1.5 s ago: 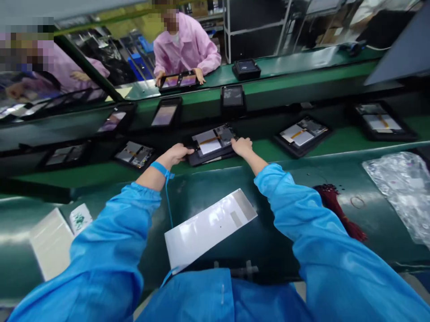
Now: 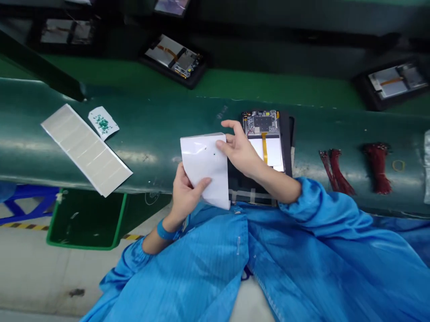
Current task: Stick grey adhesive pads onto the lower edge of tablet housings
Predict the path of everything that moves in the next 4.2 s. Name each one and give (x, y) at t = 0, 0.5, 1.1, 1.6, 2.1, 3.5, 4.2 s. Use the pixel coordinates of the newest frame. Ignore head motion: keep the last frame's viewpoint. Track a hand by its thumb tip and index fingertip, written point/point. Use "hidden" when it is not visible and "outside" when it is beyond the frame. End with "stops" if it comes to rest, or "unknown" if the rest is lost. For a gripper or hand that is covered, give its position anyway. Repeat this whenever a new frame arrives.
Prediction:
white backing sheet: (206, 168) (209, 177) (221, 184) (215, 173) (209, 142) stops
grey adhesive pad: (244, 158) (212, 158) (220, 159) (228, 162) (258, 172) (265, 166) hidden
left hand: (209, 176)/(193, 160) (201, 167)/(181, 140) (210, 164)/(206, 164) (208, 148)/(201, 143) unknown
right hand: (215, 145)/(219, 129) (217, 161)/(219, 150) (238, 158)/(228, 158) (257, 161)/(250, 165) (268, 166)/(270, 171) (325, 148)/(318, 149) (308, 162)/(301, 165)

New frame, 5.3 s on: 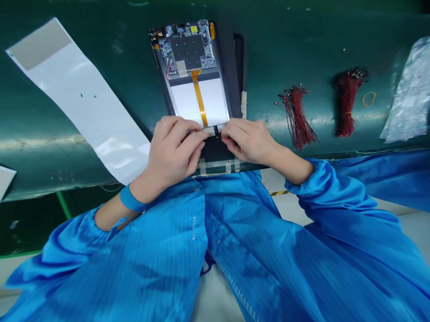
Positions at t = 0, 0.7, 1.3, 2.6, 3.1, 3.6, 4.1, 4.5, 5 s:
white backing sheet: (84, 103) (84, 103) (84, 103) (84, 103) (84, 103) (84, 103) (84, 103) (84, 103) (93, 108)
open tablet in black tray: (195, 85) (195, 85) (195, 85) (193, 94) (259, 2) outside outside stops
open tablet in black tray: outside outside outside outside outside outside outside (211, 71) (117, 67)
grey adhesive pad: (209, 131) (205, 133) (202, 135) (204, 136) (231, 106) (288, 46) outside outside hidden
left hand: (201, 144)/(209, 137) (208, 150)/(219, 142) (149, 35)/(148, 44) unknown
right hand: (224, 137)/(222, 142) (225, 134)/(222, 136) (223, 134)/(221, 136) (223, 99)/(228, 85) (287, 8)/(289, 6) outside outside (250, 115)/(254, 96) (35, 27)/(38, 19)

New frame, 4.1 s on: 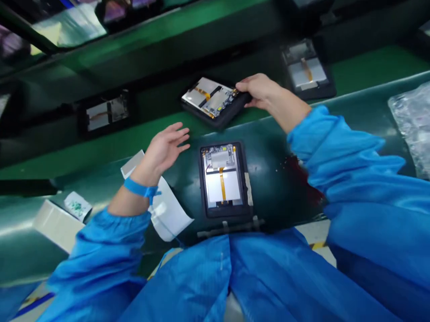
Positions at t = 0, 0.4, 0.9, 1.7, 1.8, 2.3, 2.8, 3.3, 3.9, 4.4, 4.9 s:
white backing sheet: (163, 206) (163, 206) (161, 196) (115, 253) (116, 256) (105, 215) (111, 316) (150, 268) (164, 239) (155, 205) (155, 205)
open tablet in black tray: (214, 100) (223, 179) (184, 221) (184, 221) (184, 221) (184, 221) (184, 221) (184, 221) (184, 221) (184, 221) (225, 173)
grey adhesive pad: hidden hidden hidden hidden hidden hidden hidden (138, 265) (133, 265) (235, 201) (254, 151)
left hand: (186, 136)/(184, 129) (192, 209)/(184, 187) (161, 192)/(127, 179) (98, 251)/(62, 217) (99, 249)/(65, 210) (134, 261)/(106, 240) outside/(64, 317) (125, 266)/(127, 259) (131, 220)/(136, 216) (205, 227)/(204, 209) (210, 181)/(201, 164)
right hand: (237, 87)/(235, 89) (257, 190)/(258, 173) (144, 168)/(145, 163) (86, 248)/(104, 211) (79, 254)/(113, 210) (118, 266)/(136, 229) (86, 321)/(106, 292) (149, 252)/(147, 255) (144, 256)/(148, 254) (240, 197)/(245, 199) (260, 153)/(264, 155)

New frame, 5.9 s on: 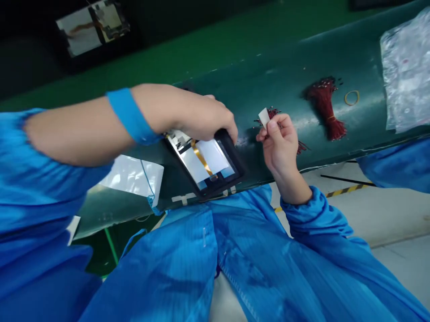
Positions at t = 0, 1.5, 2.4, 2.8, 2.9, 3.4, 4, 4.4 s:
open tablet in black tray: (204, 157) (190, 149) stops
grey adhesive pad: (264, 117) (212, 178) (213, 176) (211, 177) stops
left hand: (219, 135)/(211, 104) (199, 189)/(211, 178) (203, 181)/(210, 173) (205, 187)/(214, 183) (207, 188)/(215, 183) (214, 191)/(221, 184) (180, 152)/(182, 147) (166, 122)/(165, 126)
right hand: (270, 119)/(273, 125) (219, 173)/(220, 173) (230, 160)/(232, 163) (221, 175)/(228, 175) (221, 176)/(228, 176) (222, 177)/(227, 175) (227, 179)/(222, 172) (228, 179)/(224, 174)

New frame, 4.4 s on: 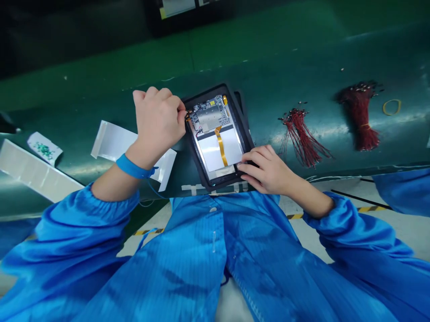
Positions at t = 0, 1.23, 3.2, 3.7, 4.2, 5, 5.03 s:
white backing sheet: (121, 148) (121, 148) (121, 148) (121, 148) (121, 148) (115, 191) (114, 192)
open tablet in black tray: (185, 7) (185, 7) outside (226, 59) (219, 139) (220, 134) (220, 134)
right hand: (243, 175)/(239, 169) (250, 158)/(253, 149) outside outside (223, 85)/(220, 82) (87, 153)/(87, 155) (85, 154)/(85, 155)

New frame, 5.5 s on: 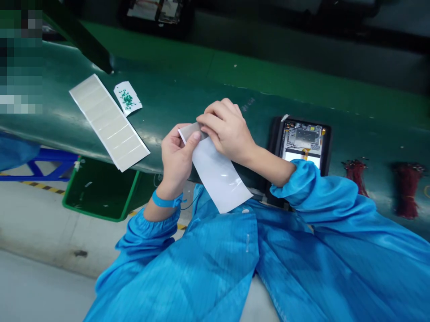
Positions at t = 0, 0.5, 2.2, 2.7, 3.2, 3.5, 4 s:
white backing sheet: (216, 170) (220, 175) (214, 159) stops
grey adhesive pad: (190, 131) (204, 130) (296, 184) (293, 184) (298, 184) stops
left hand: (204, 134)/(196, 130) (214, 146)/(203, 136) (228, 174)/(231, 168) (284, 202)/(288, 195) (277, 189)/(286, 188) (305, 170)/(303, 171) (322, 170)/(323, 152)
right hand: (202, 125)/(195, 126) (211, 118)/(208, 127) (302, 186)/(305, 189) (299, 184)/(300, 183) (348, 160)/(340, 159) (344, 160)/(339, 158) (333, 170)/(318, 168)

